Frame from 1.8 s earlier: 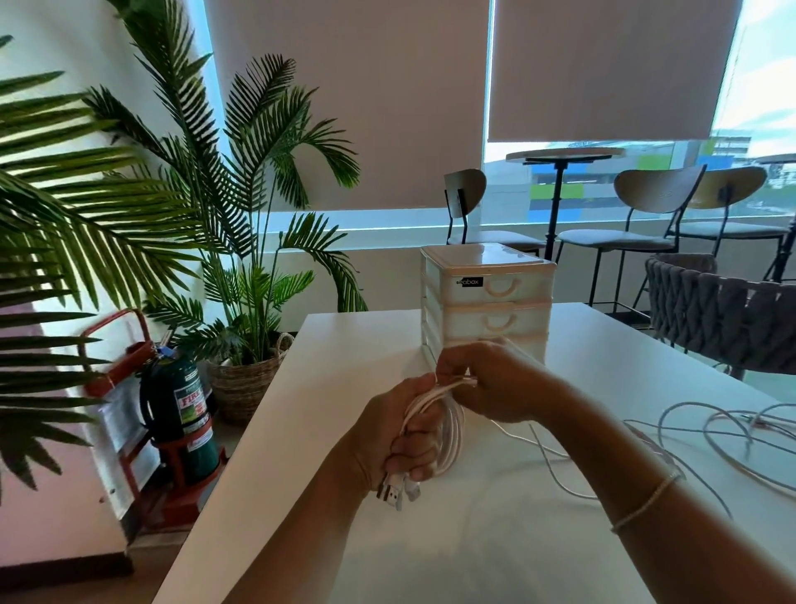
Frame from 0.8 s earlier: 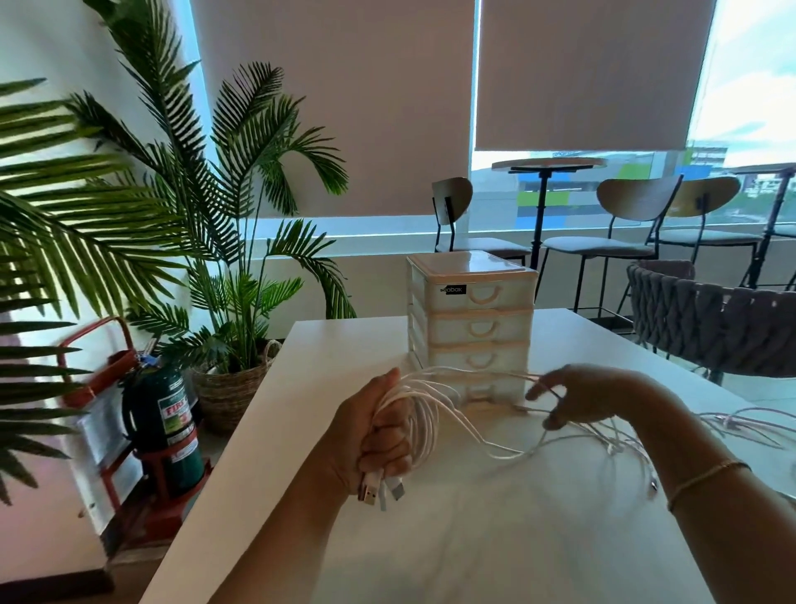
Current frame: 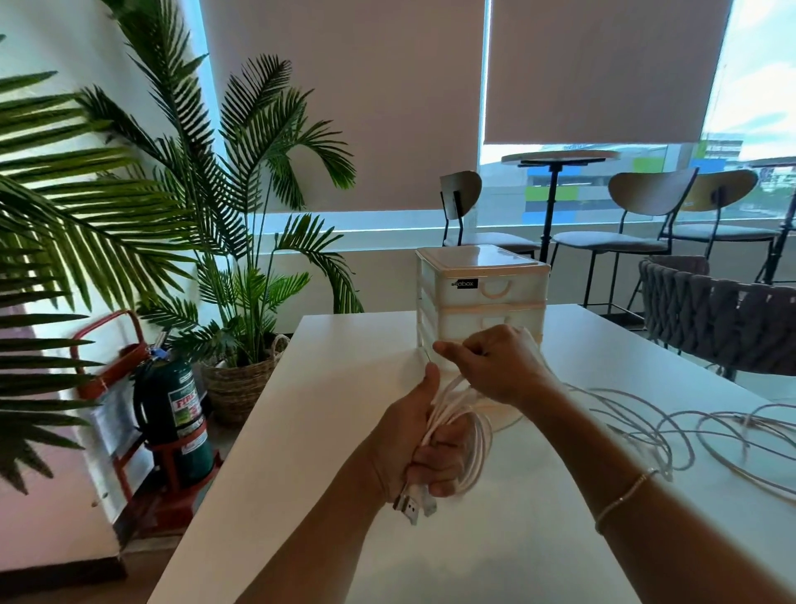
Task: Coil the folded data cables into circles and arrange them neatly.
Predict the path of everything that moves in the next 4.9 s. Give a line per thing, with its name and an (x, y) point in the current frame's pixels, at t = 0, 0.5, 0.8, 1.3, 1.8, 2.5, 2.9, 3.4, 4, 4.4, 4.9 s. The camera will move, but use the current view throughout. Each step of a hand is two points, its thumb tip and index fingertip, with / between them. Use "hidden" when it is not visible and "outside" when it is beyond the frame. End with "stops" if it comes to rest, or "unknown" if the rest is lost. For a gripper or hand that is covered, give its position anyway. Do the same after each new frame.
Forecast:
bundle of white data cables: (454, 442) (440, 428) (427, 414) (423, 424) (431, 431) (435, 450) (417, 415) (405, 406) (393, 402) (400, 410) (394, 448)
left hand: (451, 359)/(459, 439) (427, 351)/(429, 422) (375, 347)/(402, 412) (390, 355)/(427, 419) (419, 369)/(440, 413) (451, 396)/(457, 414) (404, 360)/(423, 368) (377, 351)/(415, 365) (351, 344)/(398, 356) (370, 346)/(411, 359) (405, 360)/(406, 392)
right hand: (432, 337)/(471, 378) (435, 349)/(437, 407) (419, 346)/(407, 400) (430, 356)/(436, 411) (440, 357)/(449, 408) (438, 355)/(441, 404) (429, 364)/(410, 403) (424, 375)/(420, 394) (411, 406)/(409, 437) (416, 436)/(415, 457) (399, 467)/(411, 461)

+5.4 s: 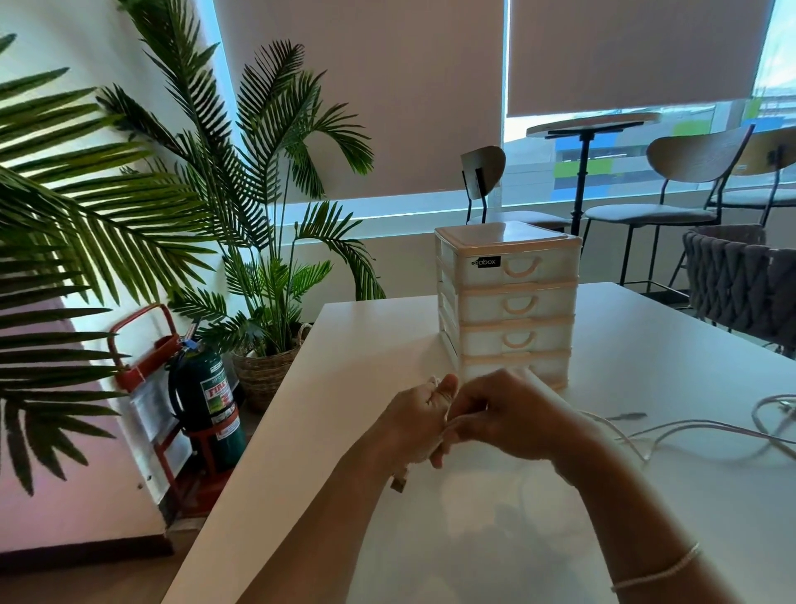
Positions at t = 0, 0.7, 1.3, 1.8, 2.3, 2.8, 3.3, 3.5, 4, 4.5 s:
bundle of white data cables: (435, 430) (442, 444) (428, 436) (425, 432) (431, 447) (432, 436) (441, 453) (443, 436) (451, 429) (446, 424)
left hand: (458, 373)/(462, 414) (472, 379)/(432, 434) (441, 375)/(411, 419) (440, 374)/(409, 419) (470, 406)/(422, 432) (466, 424)/(444, 430) (499, 441)/(442, 454) (440, 358)/(440, 433) (438, 343)/(429, 418) (439, 359)/(419, 412)
right hand: (439, 429)/(444, 423) (481, 388)/(492, 389) (521, 369)/(500, 361) (493, 365)/(488, 342) (458, 395)/(456, 397) (464, 451)/(474, 428) (452, 391)/(454, 378) (451, 391)/(453, 381) (468, 417)/(454, 404) (476, 368)/(451, 370)

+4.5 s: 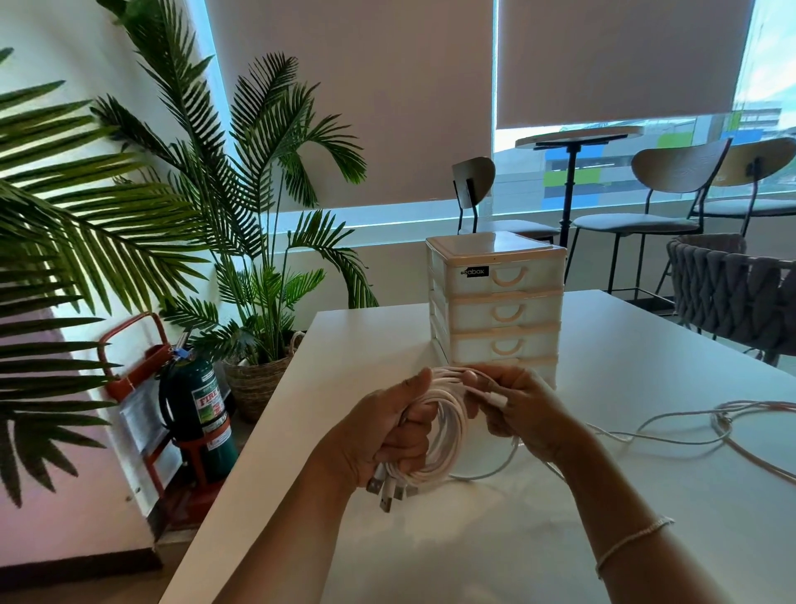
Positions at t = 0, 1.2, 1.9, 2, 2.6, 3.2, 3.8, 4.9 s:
bundle of white data cables: (435, 430) (419, 416) (415, 406) (414, 406) (402, 407) (391, 388) (437, 441) (439, 434)
left hand: (428, 366)/(409, 418) (400, 350)/(394, 400) (387, 356)/(398, 386) (385, 352)/(396, 383) (383, 345)/(387, 374) (422, 376)/(398, 391) (460, 389)/(454, 456) (431, 367)/(431, 430)
right hand: (465, 375)/(440, 377) (440, 364)/(429, 397) (441, 392)/(420, 412) (440, 395)/(422, 412) (434, 449)/(435, 457) (409, 453)/(419, 449) (454, 387)/(462, 384) (459, 371)/(454, 368)

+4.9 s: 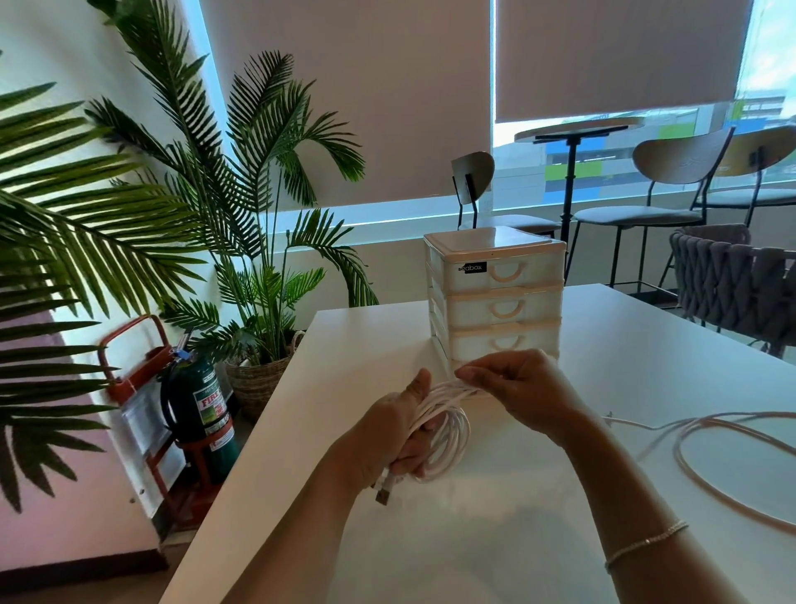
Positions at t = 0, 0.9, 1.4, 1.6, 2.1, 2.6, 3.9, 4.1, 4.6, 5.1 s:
bundle of white data cables: (438, 433) (437, 433) (430, 435) (429, 434) (430, 431) (432, 429) (407, 414) (408, 413) (404, 407) (386, 403)
left hand: (429, 366)/(430, 429) (421, 366)/(415, 418) (413, 360)/(414, 410) (411, 357)/(413, 406) (410, 352)/(441, 409) (411, 350)/(458, 406) (405, 357)/(409, 363) (406, 357)/(405, 361) (377, 348)/(391, 372) (346, 343)/(363, 376)
right hand: (458, 369)/(452, 366) (434, 371)/(431, 385) (424, 361)/(427, 399) (419, 363)/(425, 403) (426, 362)/(440, 398) (423, 371)/(443, 400) (434, 382)/(418, 384) (425, 391)/(411, 374) (429, 410)/(424, 418) (418, 448)/(413, 443)

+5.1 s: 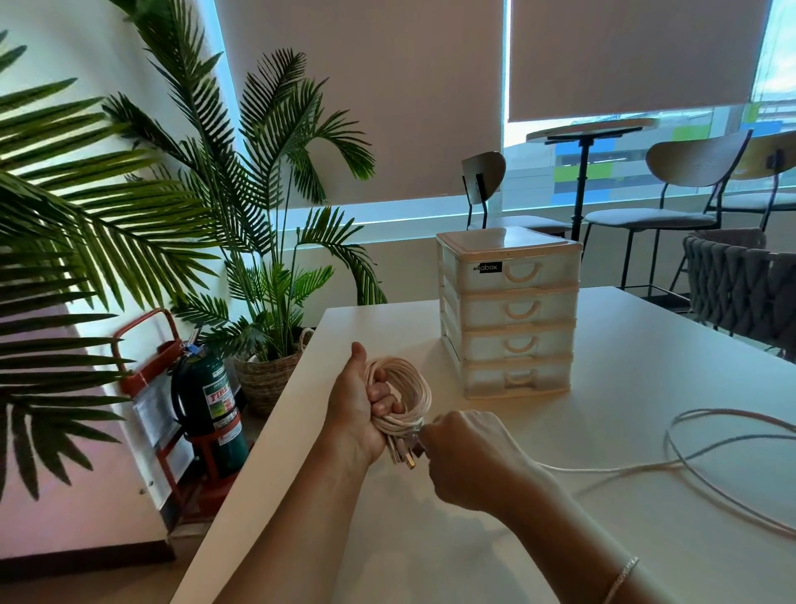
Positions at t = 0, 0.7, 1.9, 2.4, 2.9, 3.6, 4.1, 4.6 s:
bundle of white data cables: (399, 401) (424, 415) (445, 451) (445, 449) (444, 446) (442, 456) stops
left hand: (359, 340)/(377, 373) (429, 365)/(443, 412) (449, 380)/(452, 445) (446, 372)/(449, 441) (449, 371)/(438, 423) (456, 391)/(442, 435) (453, 392)/(435, 434) (449, 384)/(434, 430)
right hand: (432, 446)/(426, 442) (405, 440)/(423, 457) (467, 389)/(457, 394) (459, 381)/(462, 409) (459, 390)/(473, 424) (458, 416)/(460, 429) (458, 423)/(457, 428) (465, 416)/(454, 433)

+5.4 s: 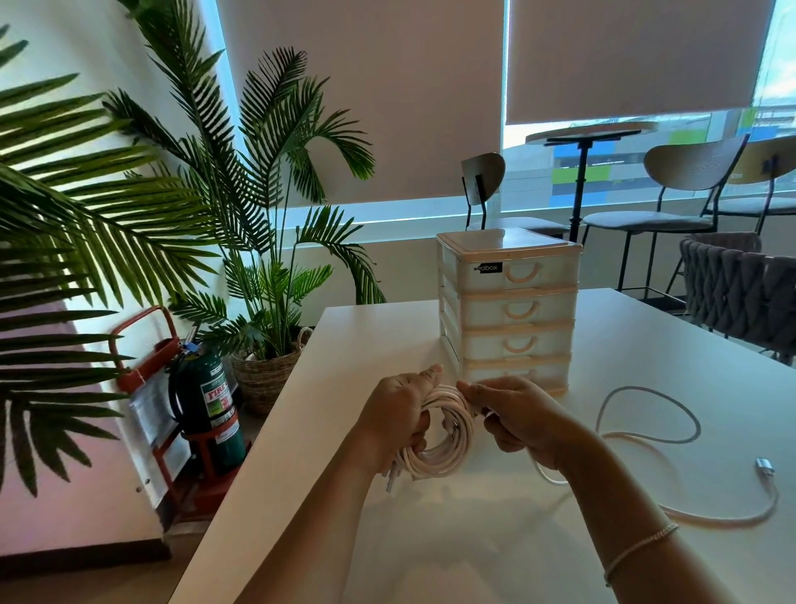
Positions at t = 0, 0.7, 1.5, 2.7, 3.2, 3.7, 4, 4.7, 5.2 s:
bundle of white data cables: (438, 433) (447, 438) (421, 409) (427, 411) (447, 447) (465, 426) (470, 425) (416, 403) (424, 408)
left hand: (439, 365)/(425, 400) (482, 420)/(462, 419) (442, 370)/(429, 381) (438, 393)/(439, 383) (472, 441)/(466, 425) (476, 415)/(470, 413) (481, 412)/(479, 412) (426, 378)/(423, 380) (446, 358)/(410, 378)
right hand: (457, 381)/(456, 413) (466, 379)/(469, 391) (443, 421)/(440, 426) (451, 448)/(445, 452) (521, 333)/(527, 352) (491, 402)/(495, 417) (491, 391)/(489, 407) (417, 405)/(419, 398) (428, 394)/(432, 415)

